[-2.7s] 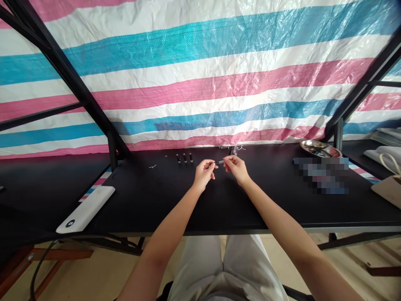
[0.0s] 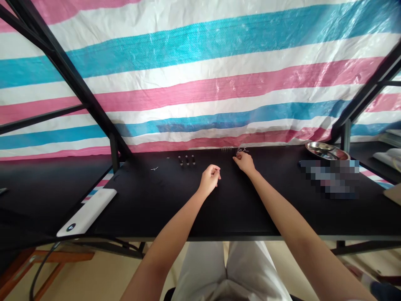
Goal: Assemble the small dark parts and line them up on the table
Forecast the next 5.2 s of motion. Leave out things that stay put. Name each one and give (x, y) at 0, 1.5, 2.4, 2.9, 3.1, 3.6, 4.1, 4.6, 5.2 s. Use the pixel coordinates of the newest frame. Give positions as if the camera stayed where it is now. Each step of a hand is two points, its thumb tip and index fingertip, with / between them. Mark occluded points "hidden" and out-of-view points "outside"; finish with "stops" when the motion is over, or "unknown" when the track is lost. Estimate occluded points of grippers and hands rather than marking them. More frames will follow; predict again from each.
small black tube: (193, 159) (193, 159) hidden hidden (206, 164) (216, 166) stops
small clear plastic cap: (194, 163) (194, 163) hidden hidden (210, 165) (222, 164) (224, 164) (223, 165) (222, 167)
left hand: (219, 171)/(220, 171) (218, 173)/(220, 172) (196, 161)/(190, 151) (197, 160)/(197, 161) (206, 161)/(205, 164) (215, 164)/(215, 164) (219, 168)/(216, 167) (217, 167)/(216, 169) (212, 164)/(214, 172)
right hand: (234, 158)/(236, 159) (240, 165)/(243, 163) (246, 161)/(245, 161) (246, 159)/(244, 159) (247, 156)/(245, 157) (225, 166)/(223, 165) stops

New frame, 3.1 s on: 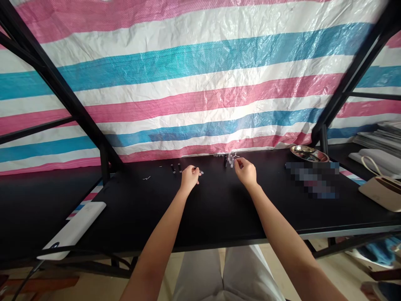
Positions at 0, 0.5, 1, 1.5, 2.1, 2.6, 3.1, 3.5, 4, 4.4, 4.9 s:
small black tube: (197, 171) (207, 173) (207, 174) (207, 174) (207, 175) (207, 174) (206, 173) (204, 172) (208, 177) (220, 170) (225, 166)
small clear plastic cap: (202, 172) (212, 171) (214, 171) (214, 172) (212, 173) (211, 175) (211, 177) (211, 175) (232, 169) stops
left hand: (198, 168)/(197, 171) (206, 171)/(206, 171) (210, 175)/(208, 173) (208, 174)/(208, 176) (203, 171)/(205, 179) (205, 170)/(205, 176) (210, 174)/(207, 175) (208, 172)/(205, 174) (214, 178)/(212, 177) (221, 173)/(221, 170) (225, 170)/(224, 171)
right hand: (236, 162)/(234, 163) (216, 173)/(214, 171) (216, 172)/(216, 173) (215, 172)/(215, 173) (214, 174)/(215, 173) (213, 178)/(212, 178) (214, 179)/(213, 179) (215, 180)/(214, 179) (233, 172)/(233, 172) stops

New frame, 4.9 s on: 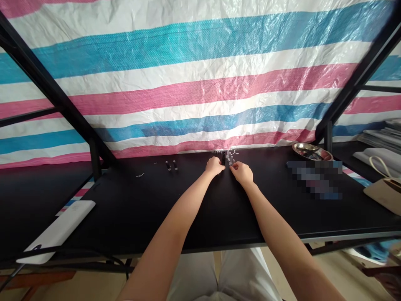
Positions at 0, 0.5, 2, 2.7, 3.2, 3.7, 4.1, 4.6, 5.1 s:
small black tube: (175, 165) (175, 165) (195, 169) (210, 176) (208, 174) (203, 174) (205, 175) (206, 174) (215, 171)
small clear plastic cap: (176, 169) (176, 169) (199, 172) hidden hidden hidden hidden (210, 178) (226, 182)
left hand: (223, 169)/(221, 169) (227, 169)/(223, 168) (195, 168)/(196, 169) (209, 173)/(208, 173) (203, 171)/(206, 179) (199, 168)/(201, 179) (201, 167)/(202, 178) (211, 174)/(211, 175) (208, 168)/(206, 175)
right hand: (231, 167)/(232, 168) (231, 168)/(232, 168) (218, 172)/(219, 173) (215, 171)/(215, 172) (213, 171)/(213, 172) (209, 176)/(207, 174) (212, 177)/(209, 175) (216, 179)/(214, 180) (233, 187)/(233, 189)

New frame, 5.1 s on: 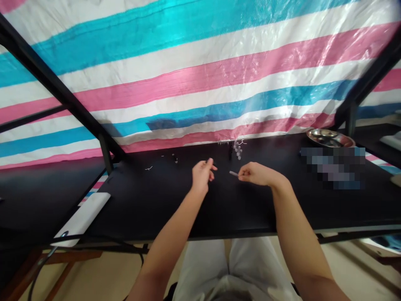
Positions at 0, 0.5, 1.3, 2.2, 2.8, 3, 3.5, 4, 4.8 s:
small clear plastic cap: (234, 173) (243, 162) (236, 170) stops
small black tube: (175, 158) (175, 158) (175, 158) (197, 157) (215, 166) (215, 165) (210, 164) (218, 169) (230, 163)
small clear plastic cap: (176, 162) (176, 162) (176, 162) (202, 156) (220, 166) (220, 165) (217, 168) (241, 167) (241, 165)
left hand: (214, 159)/(212, 166) (232, 163)/(230, 161) (217, 177)/(211, 171) (197, 155)/(195, 156) (214, 166)/(213, 165) (210, 164)/(211, 164) (209, 164)/(209, 164) (221, 170)/(218, 168) (231, 167)/(229, 166)
right hand: (241, 178)/(241, 180) (243, 162)/(243, 163) (241, 168)/(245, 165) (223, 167)/(224, 167) (220, 165)/(220, 165) (221, 164)/(221, 163) (218, 173)/(219, 171) (240, 170)/(242, 170) (241, 166)/(243, 166)

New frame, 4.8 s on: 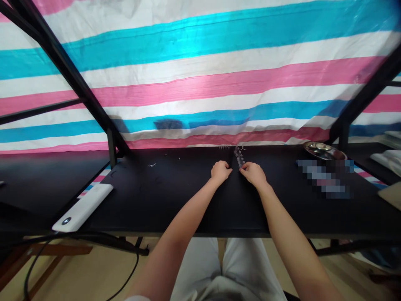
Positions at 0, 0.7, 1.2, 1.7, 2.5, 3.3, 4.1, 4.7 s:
left hand: (231, 170)/(229, 169) (209, 169)/(207, 168) (215, 171)/(211, 163) (214, 172)/(211, 164) (214, 172)/(213, 165) (215, 173)/(217, 168) (216, 173)/(218, 166) (229, 173)/(232, 162)
right hand: (241, 169)/(242, 169) (252, 170)/(253, 170) (248, 169)/(247, 162) (249, 169)/(247, 162) unknown

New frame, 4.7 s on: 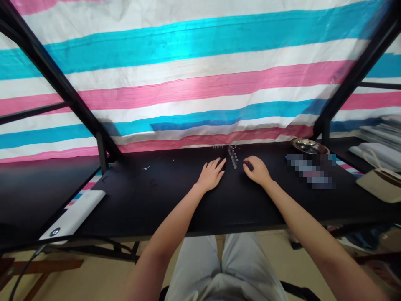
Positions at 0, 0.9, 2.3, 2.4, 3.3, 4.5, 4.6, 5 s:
small black tube: (222, 166) (218, 165) (219, 166) (219, 166) (224, 165) (221, 169) (213, 165) (173, 159)
small clear plastic cap: (235, 167) (234, 165) (227, 168) (227, 168) (231, 165) (225, 170) (217, 167) hidden
left hand: (223, 172)/(226, 161) (216, 166)/(216, 165) (216, 167)/(216, 167) (216, 167)/(216, 166) (220, 168)/(221, 166) (225, 172)/(222, 169) (217, 168)/(215, 166) (177, 164)/(176, 163)
right hand: (245, 165)/(243, 163) (234, 166)/(238, 167) (229, 174)/(230, 175) (229, 175)/(230, 175) (234, 168)/(232, 164) (228, 177)/(224, 170) (228, 177)/(223, 170) (229, 177)/(223, 173)

